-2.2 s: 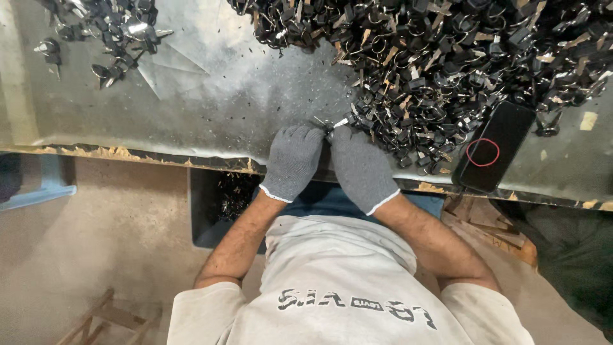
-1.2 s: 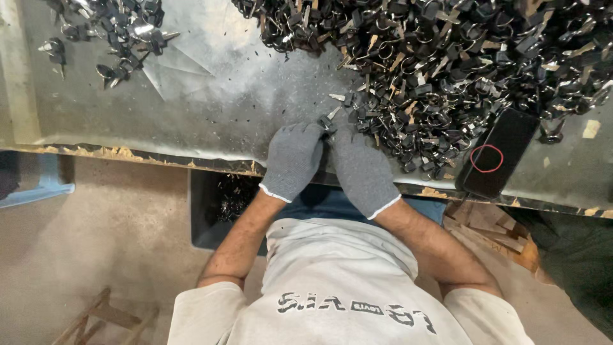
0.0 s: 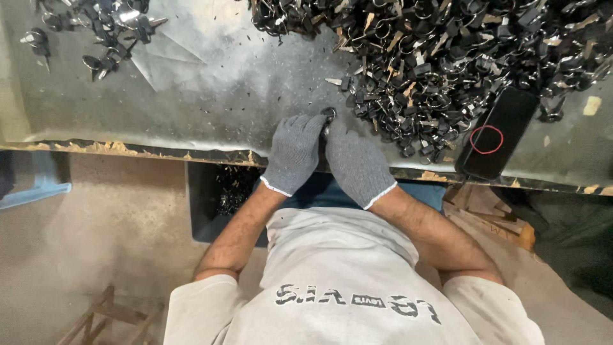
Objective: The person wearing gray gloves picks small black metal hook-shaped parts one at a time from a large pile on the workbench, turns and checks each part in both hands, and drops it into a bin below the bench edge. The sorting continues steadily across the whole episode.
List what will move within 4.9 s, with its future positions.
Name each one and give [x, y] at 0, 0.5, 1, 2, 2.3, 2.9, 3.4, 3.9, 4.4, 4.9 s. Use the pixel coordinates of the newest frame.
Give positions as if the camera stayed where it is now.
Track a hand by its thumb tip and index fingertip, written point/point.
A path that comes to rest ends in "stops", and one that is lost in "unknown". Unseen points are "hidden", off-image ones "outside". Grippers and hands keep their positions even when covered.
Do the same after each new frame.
black-headed keys on a ring: [329, 115] [328, 116] [332, 124] [140, 42] stops
black-headed keys on a ring: [345, 84] [345, 84] [345, 84] [333, 103] [332, 113] stops
small metal snips: hidden hidden hidden [346, 137] [337, 128] [332, 136] [329, 143] [325, 152] [335, 131] [327, 127]
left hand: [319, 137]/[324, 119] [317, 137]/[314, 127] [318, 145]/[328, 125] [322, 113]/[321, 95] [316, 129]/[318, 116] [316, 132]/[317, 123] [318, 135]/[311, 133] [324, 118]/[330, 101] [318, 130]/[315, 118] [314, 130]/[314, 119]
right hand: [333, 146]/[339, 130] [336, 145]/[345, 128] [330, 149]/[338, 144] [342, 150]/[353, 121] [331, 138]/[343, 116] [340, 132]/[346, 123] [334, 145]/[346, 138] [328, 164]/[334, 136] [331, 144]/[345, 125] [335, 136]/[343, 130]

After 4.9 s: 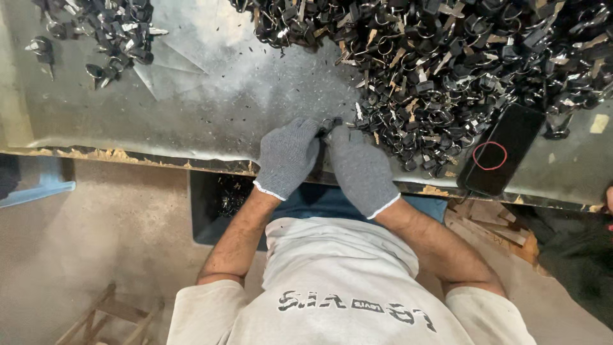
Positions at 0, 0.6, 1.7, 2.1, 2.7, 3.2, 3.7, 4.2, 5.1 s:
black-headed keys on a ring: [330, 127] [332, 126] [330, 125] [328, 129] [331, 135] [159, 57] stops
black-headed keys on a ring: hidden hidden hidden hidden hidden [358, 120] [333, 132] [339, 131] [336, 126]
small metal snips: [329, 138] [342, 133] [338, 142] [337, 145] [336, 150] [343, 161] [337, 137] [336, 140] [335, 145]
left hand: [316, 141]/[316, 131] [318, 139]/[317, 129] [321, 145]/[317, 139] [321, 151]/[317, 149] [319, 150]/[311, 154] [359, 129]/[353, 111] [323, 146]/[323, 135] [323, 146]/[325, 139] [320, 146]/[327, 129]
right hand: [337, 147]/[345, 141] [341, 147]/[351, 119] [338, 156]/[349, 123] [335, 152]/[345, 133] [333, 159]/[344, 130] [341, 171]/[351, 150] [335, 152]/[350, 129] [341, 150]/[352, 153] [344, 154]/[351, 144]

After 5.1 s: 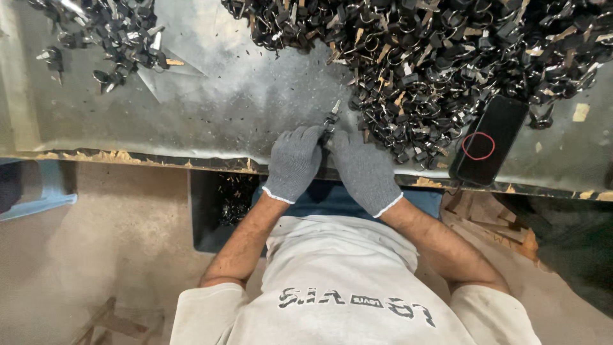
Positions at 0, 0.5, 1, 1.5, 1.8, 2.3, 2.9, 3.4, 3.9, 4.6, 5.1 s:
black-headed keys on a ring: [329, 124] [332, 122] [326, 134] [328, 132] [330, 135] [335, 143] [333, 146] hidden hidden hidden hidden
black-headed keys on a ring: hidden hidden hidden hidden hidden hidden hidden [336, 106] [334, 128] [329, 133] [339, 130]
small metal snips: [329, 143] [329, 139] [342, 136] [355, 132] [351, 139] [343, 150] [335, 156] [345, 156] [333, 141] [339, 139] [338, 138]
left hand: [315, 143]/[321, 126] [316, 145]/[321, 124] [318, 147]/[312, 143] [322, 150]/[314, 150] [320, 155]/[316, 154] [326, 153]/[317, 150] [322, 161]/[320, 161] [349, 133]/[343, 118] [321, 144]/[322, 135] [324, 150]/[323, 138] [323, 150]/[326, 137]
right hand: [339, 151]/[345, 141] [329, 153]/[334, 137] [336, 152]/[348, 144] [344, 140]/[356, 128] [337, 155]/[346, 158] [341, 160]/[353, 151] [332, 164]/[344, 152] [346, 170]/[355, 140] [336, 151]/[347, 142] [345, 144]/[352, 139] [343, 153]/[352, 145]

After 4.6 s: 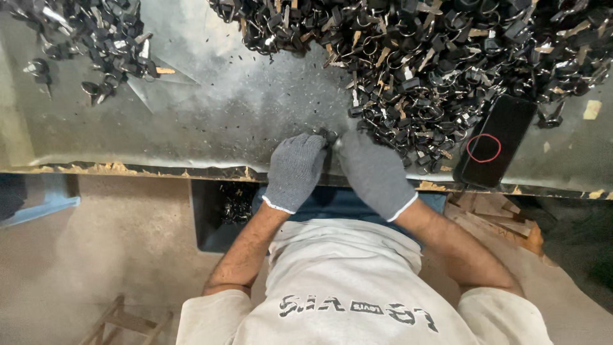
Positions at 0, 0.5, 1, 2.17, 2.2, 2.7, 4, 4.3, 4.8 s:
black-headed keys on a ring: hidden hidden hidden [352, 134] [348, 132] [337, 127] [335, 128] [327, 126] [327, 122]
small metal snips: [338, 143] [337, 142] [337, 141] [358, 150] [359, 148] [337, 137] [338, 145] [337, 144] [334, 140]
left hand: [323, 154]/[322, 142] [322, 154]/[325, 141] [320, 154]/[316, 129] [347, 133]/[344, 108] [343, 137]/[339, 112] [323, 142]/[324, 135] [327, 139]/[329, 120] [322, 143]/[318, 123] [317, 148]/[320, 134]
right hand: [344, 147]/[351, 142] [343, 156]/[352, 148] [330, 155]/[340, 131] [352, 164]/[364, 153] [354, 164]/[367, 154] [344, 150]/[350, 134] [341, 160]/[349, 142] [334, 157]/[346, 136] [337, 146]/[340, 137]

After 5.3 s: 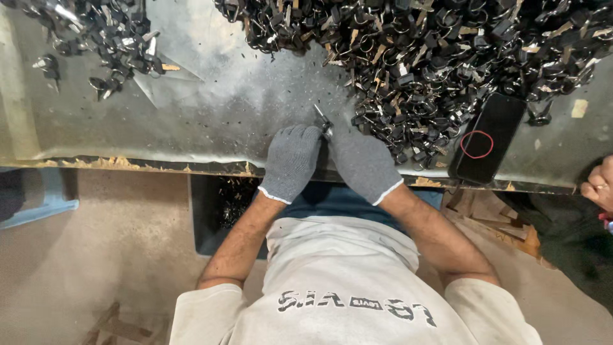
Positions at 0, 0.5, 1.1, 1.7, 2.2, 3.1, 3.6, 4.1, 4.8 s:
black-headed keys on a ring: [325, 125] [324, 122] [324, 132] [325, 131] [153, 74] stops
black-headed keys on a ring: hidden hidden hidden hidden [358, 130] [346, 127] [346, 125] [347, 139] [339, 127]
small metal snips: [329, 133] [326, 141] [331, 149] [337, 142] [363, 147] [354, 139] [348, 134] [345, 162] hidden
left hand: [316, 144]/[318, 130] [315, 145]/[321, 128] [314, 144]/[314, 130] [310, 143]/[307, 123] [347, 138]/[355, 117] [330, 149]/[336, 133] [331, 144]/[333, 136] [339, 147]/[356, 122] [329, 141]/[328, 132]
right hand: [332, 143]/[339, 132] [326, 154]/[332, 131] [334, 154]/[347, 146] [332, 154]/[343, 132] [357, 164]/[372, 150] [351, 144]/[358, 142] [348, 146]/[357, 125] [344, 168]/[356, 156] [341, 145]/[350, 136]

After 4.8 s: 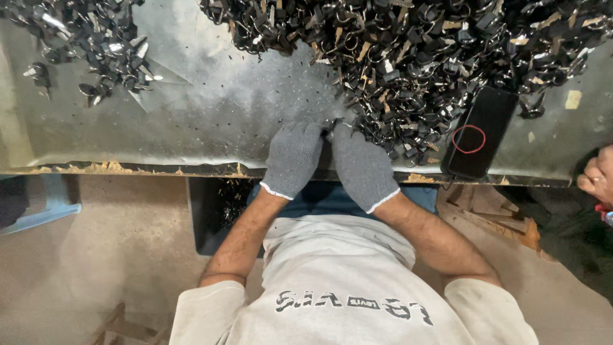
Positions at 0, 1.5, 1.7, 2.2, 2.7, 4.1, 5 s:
black-headed keys on a ring: [330, 126] [338, 130] [337, 127] [326, 142] [334, 131] [137, 100] [137, 100]
black-headed keys on a ring: hidden hidden hidden hidden hidden [354, 107] [327, 145]
small metal snips: hidden hidden [331, 145] [335, 142] [339, 140] hidden [335, 161]
left hand: [321, 140]/[319, 131] [317, 150]/[325, 131] [321, 150]/[328, 128] [321, 155]/[318, 152] [326, 151]/[318, 152] [350, 118]/[350, 99] [321, 149]/[323, 130]
right hand: [333, 144]/[341, 135] [338, 152]/[345, 147] [333, 154]/[343, 144] [341, 156]/[350, 144] [344, 151]/[350, 133] [336, 170]/[345, 153] [336, 174]/[341, 151]

